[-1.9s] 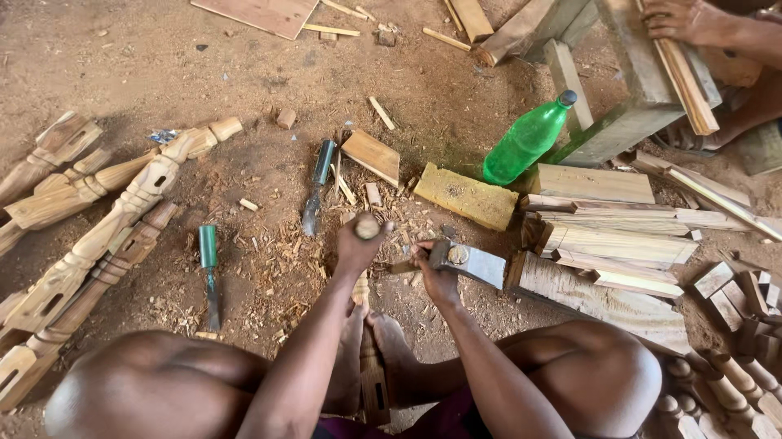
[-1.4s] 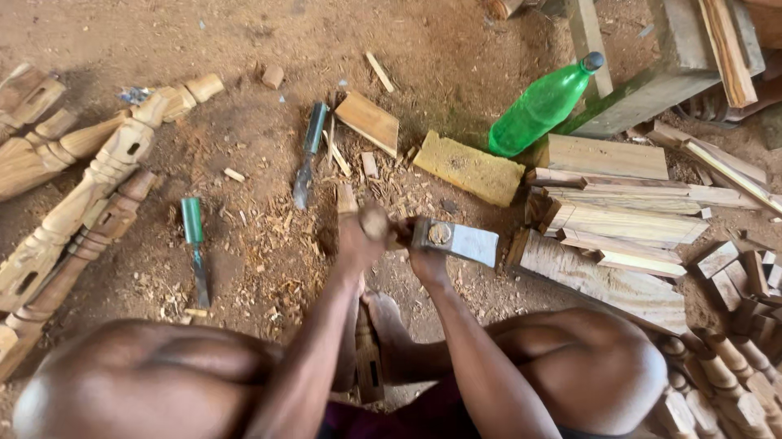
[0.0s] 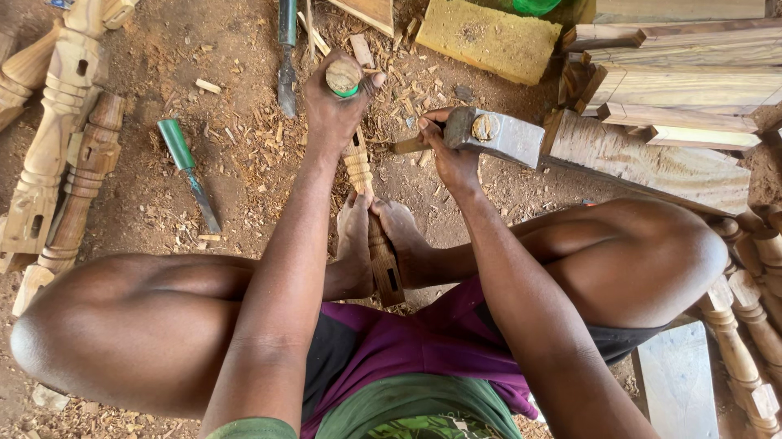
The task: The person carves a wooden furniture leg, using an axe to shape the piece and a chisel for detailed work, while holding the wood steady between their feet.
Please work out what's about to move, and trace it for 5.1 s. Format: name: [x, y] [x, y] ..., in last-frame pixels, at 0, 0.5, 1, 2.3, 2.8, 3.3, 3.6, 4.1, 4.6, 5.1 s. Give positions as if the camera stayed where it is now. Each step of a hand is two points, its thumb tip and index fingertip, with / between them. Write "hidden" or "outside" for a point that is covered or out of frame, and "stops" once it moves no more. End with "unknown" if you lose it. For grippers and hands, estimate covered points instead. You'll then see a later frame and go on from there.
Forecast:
axe with wooden handle: [491, 132] [489, 136] [486, 138] [417, 101] [383, 96] [395, 79] [366, 101] [346, 99] [431, 153] [446, 112]
chisel with bright green handle: [343, 79] [400, 87] [400, 77] [431, 107] [523, 132] [383, 120] [395, 115] [418, 105] [450, 91] [449, 116]
left hand: [380, 74]/[361, 72] [413, 90]/[393, 86] [399, 80]/[380, 75] [390, 111]/[397, 92] [374, 126]/[353, 123] [354, 117]/[348, 106] [361, 117]/[357, 110] [354, 114]/[345, 90] [368, 104]/[360, 101] [482, 103]/[471, 81]
right hand: [424, 124]/[425, 121] [422, 124]/[422, 122] [420, 127]/[420, 125] [426, 117]/[426, 118] [420, 119]/[414, 120] [416, 85]/[421, 65] [395, 91]/[410, 96] [391, 111]/[386, 104] [380, 160]/[386, 141] [491, 209]/[499, 192]

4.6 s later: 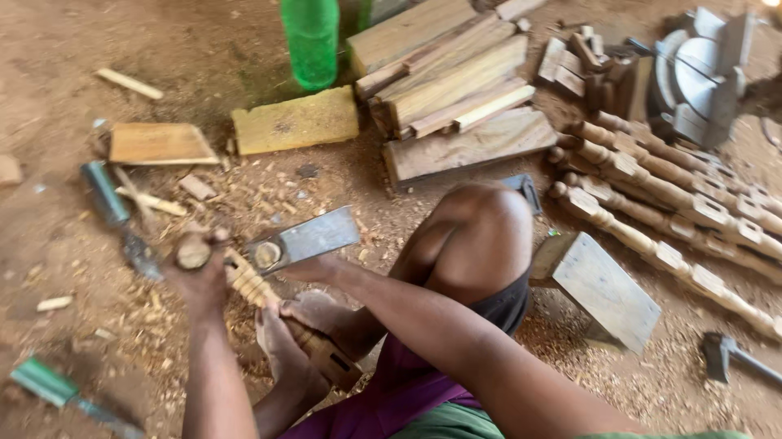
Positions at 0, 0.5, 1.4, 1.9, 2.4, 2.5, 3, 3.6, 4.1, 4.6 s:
axe with wooden handle: [299, 241] [275, 215] [359, 168] [464, 185] [379, 172] [372, 168] [365, 175] [347, 184] [358, 182] [365, 174]
chisel with bright green handle: [193, 254] [250, 252] [306, 250] [291, 233] [131, 339] stops
chisel with dark green handle: [71, 398] [71, 398] [71, 398] [71, 398] [47, 400] [43, 400] [17, 339] [145, 228] [144, 273] [87, 336]
left hand: [217, 236]/[208, 239] [312, 182]/[293, 171] [329, 177]/[305, 165] [269, 202]/[257, 208] [102, 344]/[49, 382] [108, 371]/[58, 412] [110, 307]/[82, 314] [196, 201]/[192, 207] [175, 221]/[149, 210] [168, 243]/[154, 248]
right hand: [257, 275]/[253, 256] [366, 262]/[366, 243] [450, 214]/[448, 206] [407, 197]/[404, 192] [326, 202]/[323, 201] [320, 200]/[318, 200] [314, 207]/[310, 202] [298, 220]/[300, 172] [306, 207]/[304, 179] [306, 198]/[312, 169]

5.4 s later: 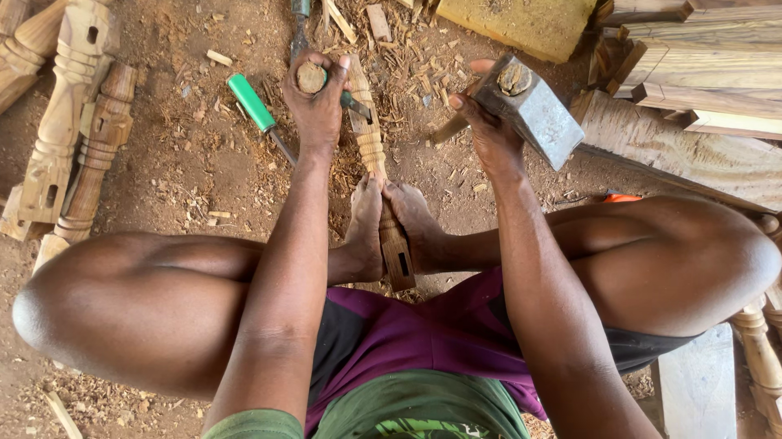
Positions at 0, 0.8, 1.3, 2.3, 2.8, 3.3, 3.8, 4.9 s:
axe with wooden handle: [528, 105] [517, 104] [512, 112] [487, 126] [416, 74] [393, 69] [404, 62] [461, 112]
chisel with dark green handle: [335, 93] [330, 95] [336, 85] [344, 78] hidden hidden hidden [320, 78]
left hand: [344, 64]/[336, 71] [352, 70]/[345, 81] [366, 67]/[356, 78] [371, 60]/[361, 72] [370, 77]/[357, 72] [377, 81]/[350, 70] [378, 86]/[370, 73] [386, 79]/[381, 83]
right hand: [456, 99]/[475, 71] [448, 103]/[467, 72] [441, 106]/[460, 73] [421, 137]/[432, 87] [352, 113]/[381, 70] [339, 111]/[378, 64] [352, 94]/[373, 66] [392, 109]/[411, 68]

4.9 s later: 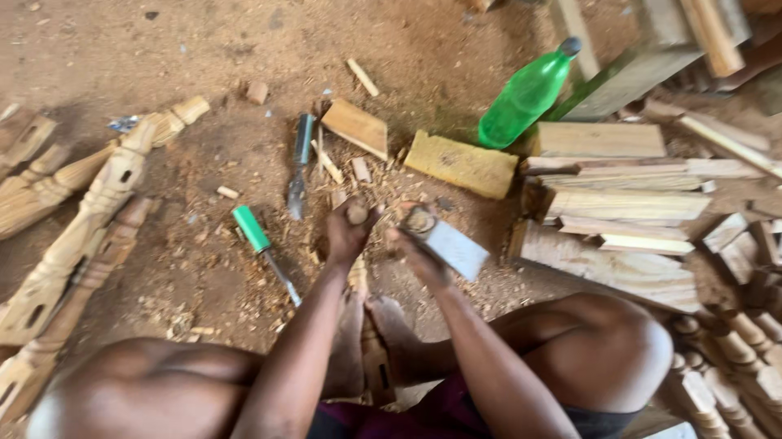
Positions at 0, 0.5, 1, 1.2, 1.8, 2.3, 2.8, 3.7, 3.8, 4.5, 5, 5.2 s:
axe with wooden handle: [440, 240] [467, 248] [479, 245] [477, 244] [474, 240] [472, 240] [460, 232] [396, 213] [404, 223] [488, 239] stops
chisel with dark green handle: [357, 215] [384, 223] [341, 206] [340, 203] [348, 204] [355, 217] [357, 216] hidden hidden [361, 219] [364, 210] [349, 196]
left hand: [376, 208]/[371, 210] [404, 208]/[392, 211] [365, 196]/[356, 201] [365, 192]/[354, 201] [373, 196]/[363, 204] [379, 205]/[368, 215] [381, 206]/[372, 215] [384, 229]/[374, 216] [388, 227]/[372, 216] [384, 205]/[374, 216] [395, 208]/[383, 212] [379, 190]/[367, 195]
right hand: [388, 233]/[402, 205] [420, 234]/[432, 210] [437, 231]/[443, 214] [434, 231]/[441, 215] [429, 230]/[438, 212] [426, 231]/[436, 211] [412, 227]/[425, 201] [367, 240]/[384, 226] [374, 252]/[386, 228] [446, 228]/[449, 211] stops

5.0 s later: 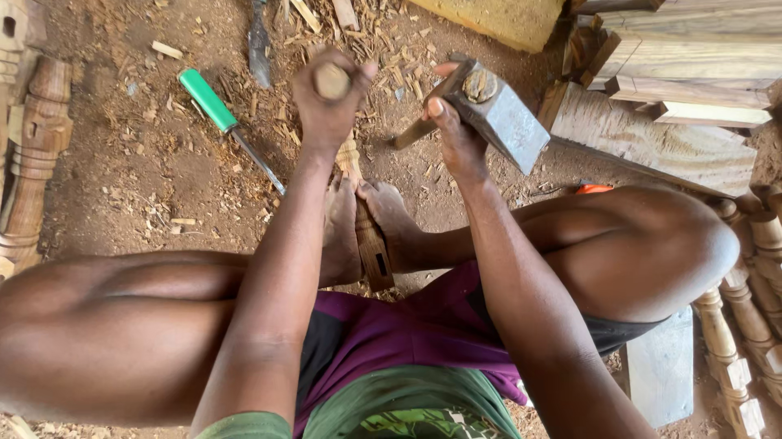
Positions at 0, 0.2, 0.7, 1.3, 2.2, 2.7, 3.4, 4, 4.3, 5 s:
axe with wooden handle: [494, 112] [498, 117] [494, 117] [490, 113] [470, 119] [415, 77] [365, 81] [429, 111] [468, 124] [464, 125]
chisel with dark green handle: [331, 82] [307, 62] [339, 65] [348, 62] [368, 80] [351, 87] [336, 75] [325, 66] [336, 66] [347, 57]
left hand: [373, 76]/[358, 83] [347, 50]/[332, 58] [379, 63]/[346, 46] [384, 71]/[364, 48] [397, 87]/[384, 77] [378, 86]/[376, 68] [342, 80]/[362, 73] [349, 70]/[347, 57] [372, 79]/[361, 68] [373, 73]/[350, 31]
right hand: [436, 106]/[440, 79] [439, 106]/[442, 79] [431, 109]/[440, 79] [430, 107]/[435, 77] [411, 113]/[421, 78] [346, 110]/[370, 84] [317, 118]/[337, 74] [352, 125]/[368, 86] [408, 111]/[426, 77] [406, 114]/[419, 82]

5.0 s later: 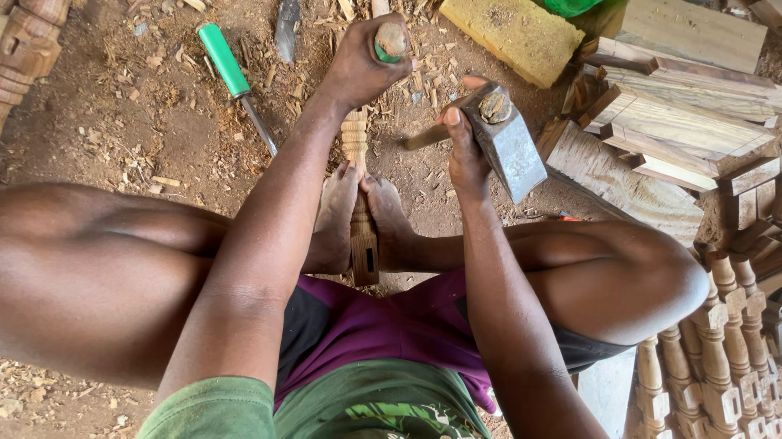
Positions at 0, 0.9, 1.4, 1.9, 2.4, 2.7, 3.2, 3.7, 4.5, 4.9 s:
axe with wooden handle: [503, 137] [494, 15] [430, 74] [500, 138] [505, 132] [503, 133] [501, 134] [483, 119] [564, 112] hidden
chisel with dark green handle: [390, 43] [386, 64] [391, 61] [397, 59] [336, 47] [343, 51] [342, 43] [351, 57] [356, 63] [369, 64]
left hand: [412, 65]/[399, 18] [406, 70]/[406, 58] [399, 84]/[399, 60] [425, 68]/[414, 57] [376, 45]/[349, 34] [381, 47]/[362, 51] [379, 39]/[363, 45] [385, 49]/[369, 53] [381, 68]/[369, 65] [387, 76]/[355, 50]
right hand: [452, 112]/[468, 85] [399, 57]/[427, 53] [391, 82]/[418, 67] [442, 120]/[445, 95] [452, 115]/[458, 88] [448, 116]/[458, 89] [446, 118]/[455, 92] [430, 102]/[447, 73] [354, 57]/[385, 44] [368, 41]/[376, 29]

